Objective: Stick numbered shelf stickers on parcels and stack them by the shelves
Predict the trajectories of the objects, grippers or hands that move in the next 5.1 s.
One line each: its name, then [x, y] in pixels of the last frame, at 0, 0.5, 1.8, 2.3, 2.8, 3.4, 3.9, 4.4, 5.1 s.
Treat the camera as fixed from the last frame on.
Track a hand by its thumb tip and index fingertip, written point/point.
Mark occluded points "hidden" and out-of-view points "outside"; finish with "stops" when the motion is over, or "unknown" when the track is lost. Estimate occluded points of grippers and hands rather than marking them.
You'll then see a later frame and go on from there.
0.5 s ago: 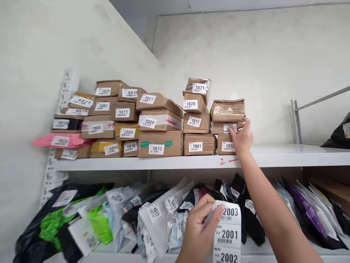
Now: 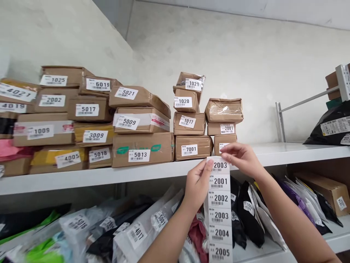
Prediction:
strip of numbered stickers: [220, 208] [216, 197] hidden outside outside outside [333, 233] [313, 227] [297, 222]
sticker numbered 2003: [219, 164] [218, 149] [228, 107] hidden hidden hidden hidden hidden hidden
purple mailer bag: [295, 201] [295, 201] [295, 201] [295, 201] [295, 201] [298, 192] stops
light grey mailer bag: hidden hidden hidden hidden [281, 199] [281, 199] [280, 198] [282, 193] [269, 186]
left hand: [216, 160]/[215, 172] [221, 141]/[216, 153] unknown
right hand: [224, 150]/[226, 151] [221, 144]/[223, 146] [236, 108]/[238, 105] outside outside outside [320, 213]/[311, 220] [306, 214]/[300, 221] [288, 196]/[279, 201]

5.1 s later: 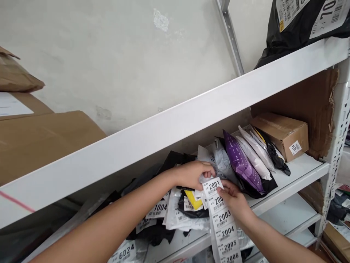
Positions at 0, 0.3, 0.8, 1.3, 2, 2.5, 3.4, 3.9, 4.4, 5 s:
strip of numbered stickers: [223, 221] [224, 220] [224, 210] [224, 207] [219, 216] [220, 226] [227, 218] [224, 214] [227, 220] [232, 230]
light grey mailer bag: [207, 164] [208, 169] [206, 174] [205, 174] [202, 173] stops
blue-grey mailer bag: [223, 159] [223, 159] [223, 159] [223, 159] [223, 159] [223, 159] [218, 169] [209, 173] [214, 172] [223, 174]
black mailer bag: [262, 188] [262, 188] [262, 188] [262, 188] [262, 188] [262, 188] [262, 188] [262, 188] [262, 188] [244, 180]
left hand: [200, 188]/[215, 178] [199, 189]/[218, 165] [200, 190]/[207, 188] [201, 191]/[207, 189] [213, 180]/[205, 183] [211, 184]/[205, 186] [213, 182]/[222, 169] [223, 169]/[223, 167] [225, 163]/[224, 161] [225, 164]/[226, 157]
right hand: [217, 187]/[215, 184] [218, 187]/[223, 173] [220, 184]/[224, 173] [221, 183]/[222, 173] [214, 184]/[217, 192] [210, 196]/[222, 206] [219, 194]/[220, 178] [222, 172]/[229, 163] unknown

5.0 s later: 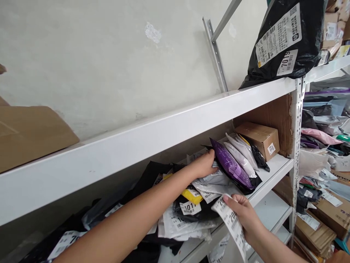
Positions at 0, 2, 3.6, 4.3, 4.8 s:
strip of numbered stickers: [232, 223] [240, 229] [266, 233] [263, 232] [263, 227]
blue-grey mailer bag: [214, 179] [206, 157] stops
black mailer bag: [235, 180] [220, 199] [223, 202] [222, 202] [226, 198]
left hand: [216, 168]/[216, 162] [224, 187]/[224, 191] [230, 200]/[230, 197] [228, 193]/[226, 197] [237, 209]/[235, 194]
right hand: [225, 195]/[235, 209] [232, 185]/[234, 197] [255, 213]/[248, 210] [251, 211]/[245, 209] [257, 209]/[254, 210]

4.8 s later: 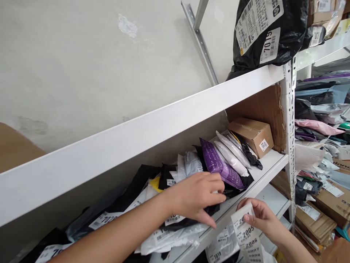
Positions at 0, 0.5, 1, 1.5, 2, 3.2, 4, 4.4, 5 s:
strip of numbered stickers: [249, 235] [233, 213] [227, 211] [231, 211] [235, 225] [240, 198] [262, 195] [251, 183] [245, 192]
sticker numbered 2004: hidden [221, 175] [216, 171] [215, 172] [214, 175] [212, 170] stops
sticker numbered 2006: hidden hidden hidden hidden hidden hidden [252, 166] [241, 157] [230, 162]
purple mailer bag: [220, 165] [209, 162] [210, 159] [210, 159] [221, 170] [215, 173] stops
white mailer bag: [231, 158] [231, 158] [231, 158] [231, 158] [231, 158] [219, 151] [231, 164] [226, 166] hidden
white mailer bag: [234, 149] [234, 149] [234, 149] [234, 149] [234, 149] [234, 149] [231, 150] [225, 147] [225, 151]
left hand: [221, 217]/[220, 200] [217, 168]/[219, 172] [219, 163]/[210, 171] [216, 166]/[211, 171] [215, 170]/[212, 163] [230, 159]/[229, 161] [229, 169]/[226, 142] [222, 164]/[231, 167] [230, 156]/[226, 161]
right hand: [244, 216]/[242, 215] [223, 172]/[221, 178] [220, 167]/[222, 179] [219, 173]/[224, 185] [232, 213]/[240, 216] [233, 161]/[237, 172] [257, 174]/[253, 175] [246, 157]/[242, 163] [235, 158]/[240, 170]

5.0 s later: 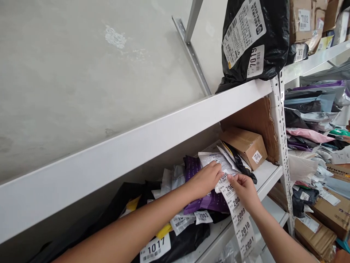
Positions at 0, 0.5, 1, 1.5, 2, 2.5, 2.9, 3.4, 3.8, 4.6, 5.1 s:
strip of numbered stickers: [239, 216] [255, 228] [252, 213] [244, 204] [247, 201] [239, 199] [236, 199] [238, 197] [239, 200] [241, 199] [241, 197]
white mailer bag: [218, 167] [223, 172] [216, 170] [218, 176] stops
left hand: [223, 172]/[218, 178] [222, 177]/[219, 178] [223, 172]/[226, 179] [230, 163]/[228, 165] [227, 164]/[223, 161] [226, 163]/[228, 163] [225, 169]/[226, 177] [227, 163]/[224, 168] [228, 163]/[224, 166] [230, 164]/[226, 165] [229, 163]/[227, 164]
right hand: [227, 176]/[234, 188] [240, 192]/[251, 204] [240, 180]/[238, 183] [234, 165]/[239, 176] [240, 178]/[246, 186] [236, 180]/[234, 184] [233, 170]/[233, 179] [232, 166]/[239, 178] [234, 164]/[242, 177] [234, 165]/[243, 177] [237, 175]/[240, 181]

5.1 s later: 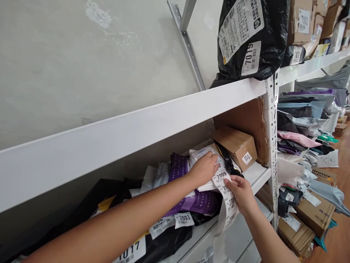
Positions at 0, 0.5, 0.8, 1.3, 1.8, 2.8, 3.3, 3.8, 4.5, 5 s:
strip of numbered stickers: [227, 201] [217, 199] [225, 196] [225, 200] [218, 198] [216, 188] [234, 201] [237, 200] [233, 187] [234, 190]
sticker numbered 2009: [220, 176] [213, 174] [218, 166] [217, 162] [212, 167] [214, 164] [214, 166] [214, 163] hidden hidden
yellow mailer bag: hidden [214, 151] [210, 152] [212, 153] [213, 154] [216, 153] [214, 169] [210, 161] [205, 152] [205, 152]
left hand: [218, 164]/[216, 165] [217, 158]/[218, 159] [217, 170]/[214, 173] [222, 166]/[212, 163] [218, 168]/[208, 167] [218, 161]/[207, 162] [217, 162]/[212, 163] [206, 164]/[216, 165] [225, 169]/[223, 178] [229, 169]/[224, 169]
right hand: [225, 178]/[227, 183] [220, 180]/[220, 183] [221, 170]/[222, 167] [222, 165]/[224, 173] [219, 170]/[216, 176] [221, 170]/[222, 183] [239, 185]/[246, 202] [241, 190]/[239, 197] [238, 171]/[234, 174] [237, 169]/[236, 181]

